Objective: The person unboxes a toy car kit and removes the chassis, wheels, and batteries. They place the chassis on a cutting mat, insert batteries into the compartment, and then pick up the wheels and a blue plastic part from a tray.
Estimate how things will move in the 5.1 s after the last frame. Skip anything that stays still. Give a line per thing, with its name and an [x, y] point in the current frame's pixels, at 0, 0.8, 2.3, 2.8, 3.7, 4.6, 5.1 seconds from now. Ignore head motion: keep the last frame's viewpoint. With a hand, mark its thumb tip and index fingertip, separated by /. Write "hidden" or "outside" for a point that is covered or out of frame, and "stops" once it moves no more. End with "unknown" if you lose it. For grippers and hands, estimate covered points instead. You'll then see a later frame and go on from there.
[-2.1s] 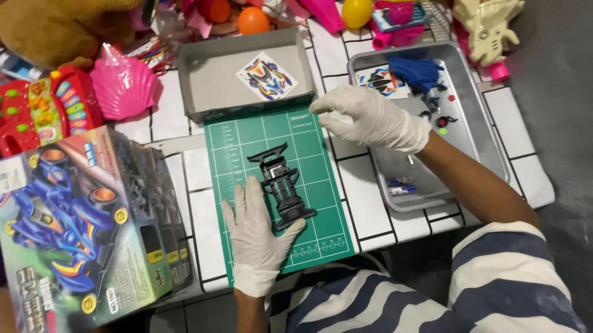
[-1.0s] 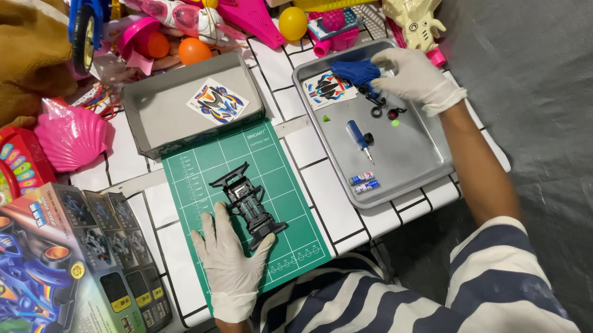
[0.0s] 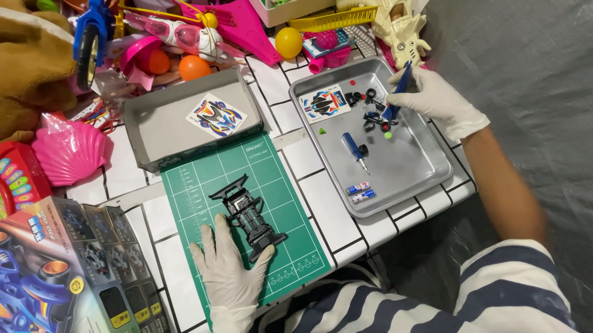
blue car body shell: [401, 88] [377, 163] stops
right hand: [388, 97]/[391, 84] [366, 104]/[364, 102] [236, 196]/[225, 197] [245, 196]/[231, 195] [250, 204]/[230, 201] [255, 200]/[235, 201] [253, 201]/[229, 206]

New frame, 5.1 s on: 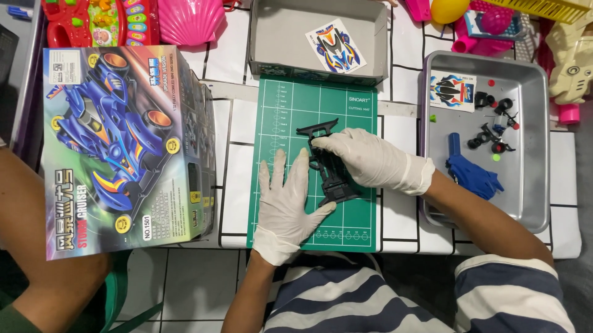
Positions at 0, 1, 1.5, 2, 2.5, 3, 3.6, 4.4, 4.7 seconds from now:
right hand: [340, 152]/[316, 144] [344, 142]/[320, 138] [341, 144]/[321, 130] [331, 154]/[317, 127] [335, 152]/[316, 129] [334, 152]/[316, 132] [331, 152]/[318, 134] [341, 141]/[320, 130] [343, 138]/[321, 126]

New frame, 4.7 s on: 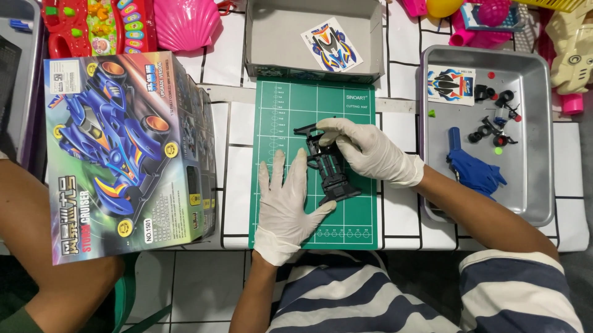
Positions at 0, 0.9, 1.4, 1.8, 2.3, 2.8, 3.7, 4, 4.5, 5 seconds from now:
small silver motor with blue cap: [500, 118] [500, 118] [500, 118] hidden hidden hidden [469, 111] [368, 177] [357, 180] [365, 158]
left hand: [337, 204]/[304, 150] [335, 208]/[316, 156] [345, 213]/[315, 154] [345, 212]/[315, 155] [345, 215]/[322, 157] [346, 218]/[319, 158] [339, 215]/[326, 182] [359, 197]/[348, 182] [346, 189]/[339, 189] [343, 185]/[332, 185]
right hand: [340, 137]/[317, 126] [540, 69]/[533, 53] [528, 111]/[518, 119] [532, 107]/[536, 120] [518, 104]/[524, 100] [521, 104]/[518, 90] [454, 122]/[474, 101] [357, 186]/[369, 163] [337, 191]/[349, 168] [355, 166]/[363, 145]

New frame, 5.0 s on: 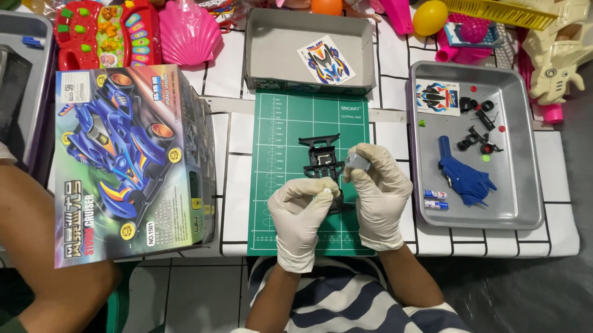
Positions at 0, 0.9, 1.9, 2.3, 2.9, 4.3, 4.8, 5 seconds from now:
small silver motor with blue cap: [357, 164] [357, 203] [362, 210] [360, 218] [363, 215] [355, 209] [348, 214] [344, 215]
tiny white gear: hidden [337, 219] [356, 224] [355, 222] [354, 219] hidden hidden hidden
left hand: [337, 190]/[327, 190] [352, 214]/[340, 216] [362, 217]/[352, 225] [361, 228]/[355, 229] [363, 222]/[354, 222] [358, 221]/[350, 208] [340, 230]/[343, 214] [343, 230]/[345, 215]
right hand: [348, 171]/[355, 152] [360, 205]/[361, 186] [372, 213]/[366, 197] [365, 222]/[359, 203] [363, 213]/[369, 196] [348, 208]/[355, 199] [347, 206]/[349, 198] [341, 208]/[344, 200]

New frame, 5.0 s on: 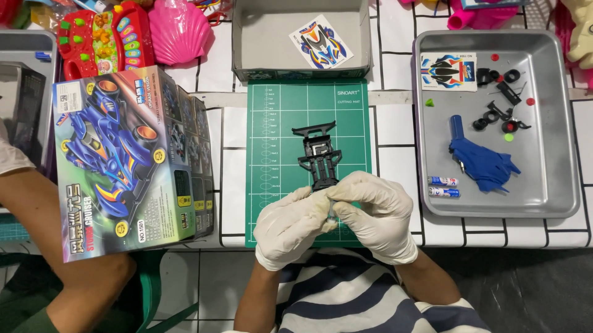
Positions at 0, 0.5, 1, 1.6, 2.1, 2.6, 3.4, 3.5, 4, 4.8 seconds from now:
small silver motor with blue cap: [334, 207] [336, 199] [334, 207] [339, 183] [322, 173] [321, 162] [320, 148] [318, 148] [318, 151] [324, 148]
left hand: [333, 223]/[333, 208] [341, 212]/[338, 199] [334, 208]/[330, 198] [344, 202]/[333, 196] [315, 178]/[309, 168] [321, 181]/[312, 177] [337, 208]/[298, 151] [336, 208]/[298, 151] [335, 210]/[299, 151] [319, 206]/[292, 148]
right hand: [327, 201]/[330, 193] [331, 193]/[334, 185] [332, 202]/[334, 192] [341, 177]/[347, 165] [333, 176]/[334, 159] [318, 188]/[309, 177] [322, 153]/[317, 149] [321, 154]/[319, 150] [329, 156]/[321, 157] [449, 133]/[437, 122]

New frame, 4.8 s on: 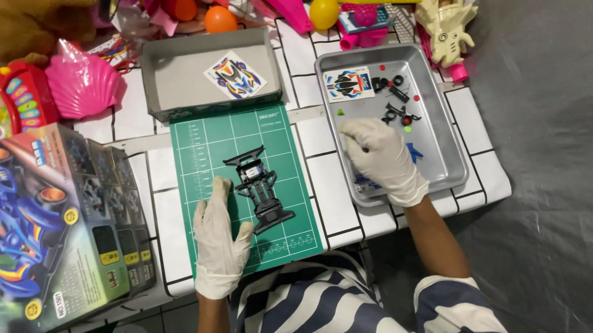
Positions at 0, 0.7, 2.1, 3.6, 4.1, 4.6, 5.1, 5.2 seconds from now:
left hand: [247, 227]/[215, 178] [280, 236]/[193, 186] [221, 207]/[220, 199] [219, 206]/[205, 189] [220, 206]/[210, 190] [224, 207]/[217, 193] stops
right hand: [351, 136]/[339, 129] [420, 94]/[402, 84] [415, 119]/[399, 107] [397, 145]/[380, 120] [392, 135]/[379, 123] [383, 123]/[371, 114] stops

